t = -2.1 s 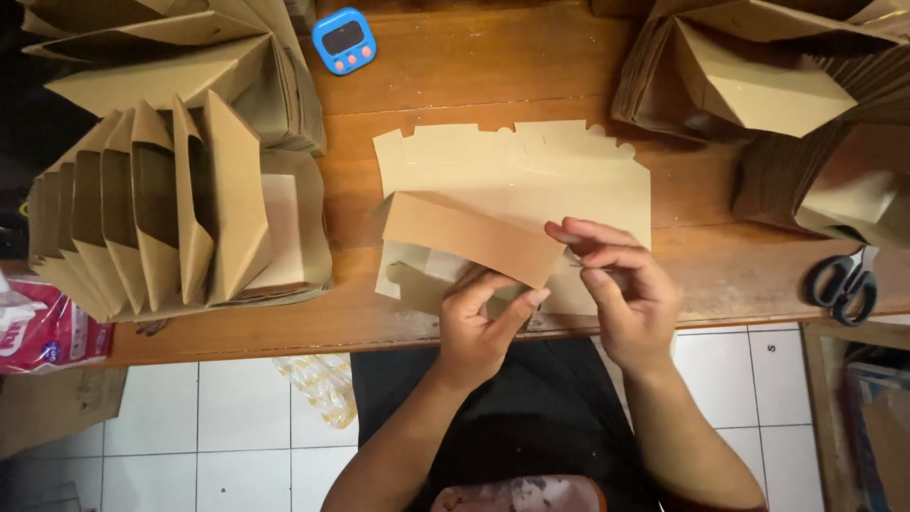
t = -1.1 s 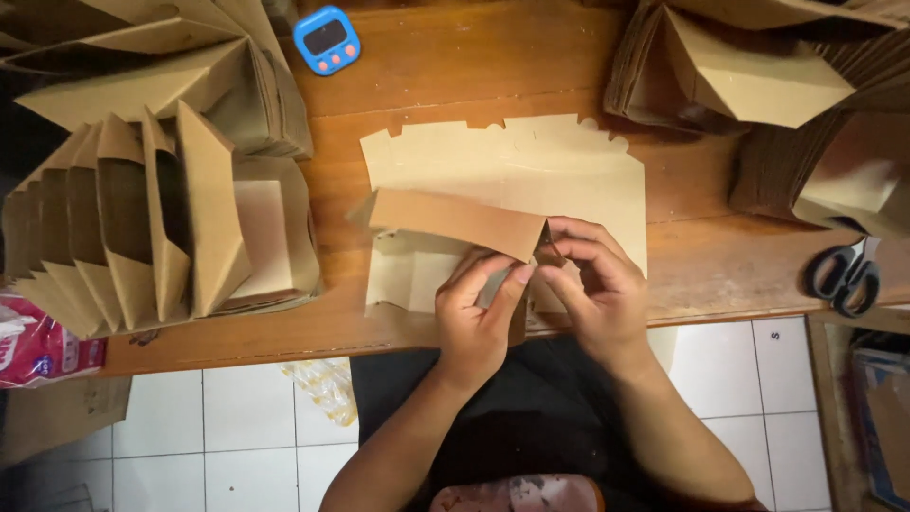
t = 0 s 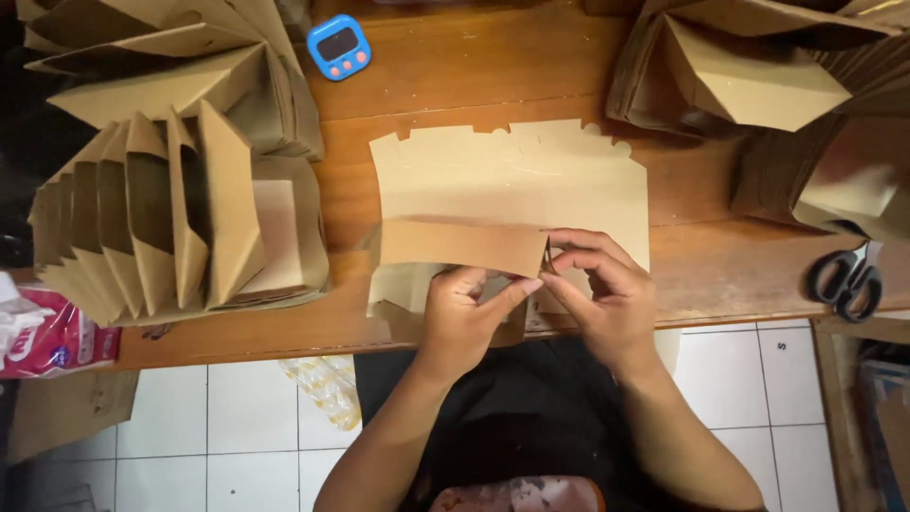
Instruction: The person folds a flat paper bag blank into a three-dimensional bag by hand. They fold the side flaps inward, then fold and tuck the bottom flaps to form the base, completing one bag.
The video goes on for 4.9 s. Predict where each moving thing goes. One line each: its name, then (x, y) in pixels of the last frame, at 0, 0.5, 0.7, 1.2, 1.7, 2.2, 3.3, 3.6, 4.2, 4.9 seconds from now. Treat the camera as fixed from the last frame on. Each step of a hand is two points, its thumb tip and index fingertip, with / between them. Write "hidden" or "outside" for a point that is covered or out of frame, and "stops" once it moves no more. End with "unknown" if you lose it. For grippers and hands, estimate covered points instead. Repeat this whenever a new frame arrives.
brown kraft paper box blank: (455, 263) (460, 294) (462, 284) (456, 264) (560, 261) (517, 264) (510, 246) (520, 247) (517, 247) (509, 255)
left hand: (539, 281)/(534, 272) (544, 309)/(539, 269) (527, 309)/(522, 290) (516, 278)/(522, 239) (479, 309)/(456, 288) (435, 266)/(447, 239) (475, 285)/(480, 271) (486, 288)/(495, 275) (486, 293)/(492, 282) (479, 293)/(477, 281)
right hand: (539, 277)/(553, 269) (562, 286)/(568, 284) (555, 285)/(564, 281) (530, 284)/(536, 271) (665, 201)/(667, 221) (644, 208)/(622, 172) (509, 273)/(520, 267) (518, 280)/(529, 273) (518, 285)/(530, 278) (510, 284)/(506, 281)

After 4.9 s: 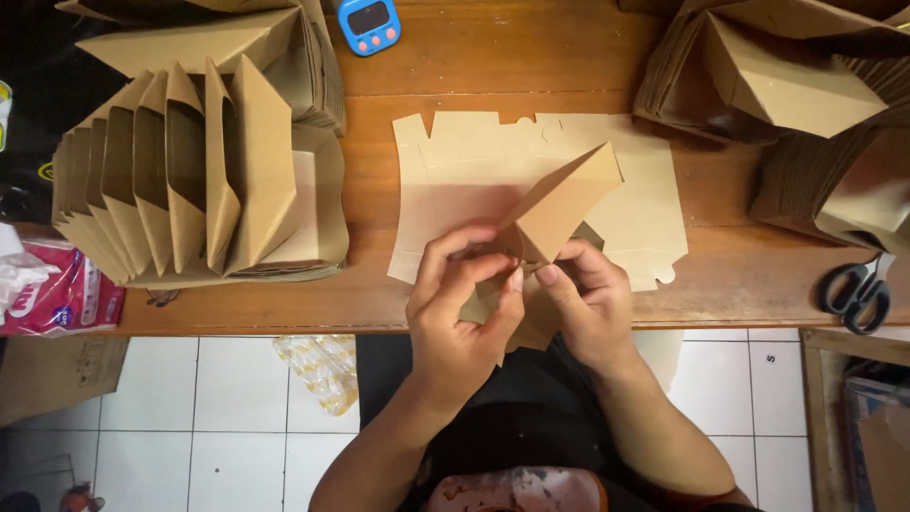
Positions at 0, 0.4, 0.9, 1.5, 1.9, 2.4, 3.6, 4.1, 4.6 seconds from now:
brown kraft paper box blank: (543, 239) (543, 236) (548, 239) (546, 229) (514, 255) (530, 207) (518, 223) (540, 247) (536, 246)
left hand: (516, 274)/(514, 261) (517, 272)/(515, 259) (532, 272)/(528, 261) (528, 261)/(515, 215) (420, 230)/(399, 178) (457, 258)/(452, 199) (567, 254)/(553, 258) (564, 251)/(555, 267) (553, 253)/(543, 264)
right hand: (537, 270)/(532, 267) (548, 266)/(549, 262) (543, 271)/(553, 261) (537, 264)/(539, 257) (558, 333)/(559, 317) (569, 305)/(575, 299) (562, 291)/(589, 252) (600, 293)/(599, 278) (581, 291)/(576, 274)

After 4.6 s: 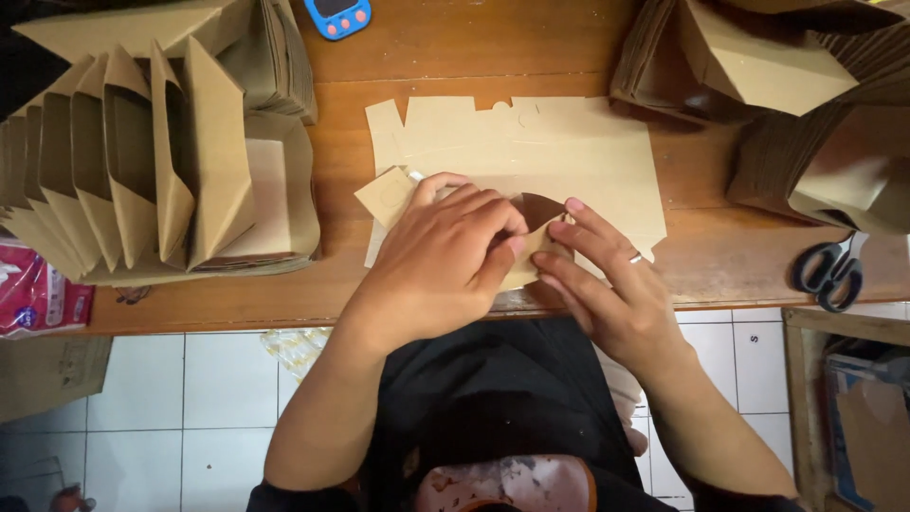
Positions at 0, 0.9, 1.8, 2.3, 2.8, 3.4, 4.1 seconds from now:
brown kraft paper box blank: (500, 230) (501, 227) (491, 241) (508, 237) (500, 236) (509, 183) (522, 241)
left hand: (516, 236)/(508, 248) (517, 253)/(530, 221) (469, 224)/(467, 193) (526, 255)/(523, 235) (540, 267)/(540, 231) (508, 256)/(500, 257) (436, 219)/(431, 167)
right hand: (547, 275)/(541, 258) (558, 263)/(560, 256) (519, 320)/(525, 257) (547, 252)/(578, 246) (553, 250)/(575, 235) (538, 281)/(544, 272) (612, 195)/(599, 169)

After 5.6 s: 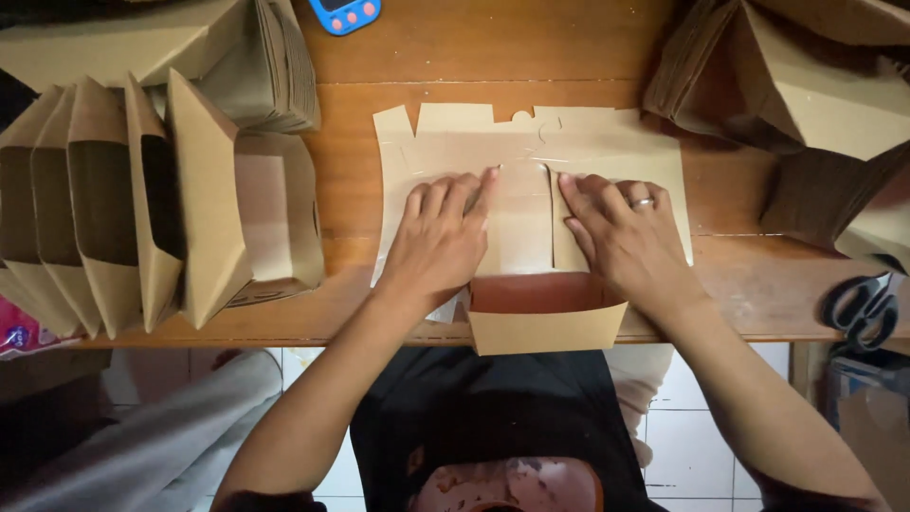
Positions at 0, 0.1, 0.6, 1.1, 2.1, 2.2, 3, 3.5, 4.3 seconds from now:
brown kraft paper box blank: (533, 263) (536, 263) (544, 250) (541, 283) (558, 289) (566, 342) (562, 382) (570, 400) (584, 313)
left hand: (484, 225)/(494, 179) (484, 227)/(496, 178) (505, 215)/(502, 157) (495, 254)/(482, 211) (507, 313)/(474, 323) (517, 349)/(492, 343) (533, 296)/(517, 336) (533, 292)/(515, 321) (511, 335)/(532, 304)
right hand: (567, 222)/(562, 186) (567, 221)/(560, 183) (576, 221)/(582, 175) (593, 262)/(609, 267) (628, 296)/(646, 289) (648, 309)/(652, 313) (625, 261)/(626, 291) (593, 280)/(600, 309) (630, 352)/(698, 214)

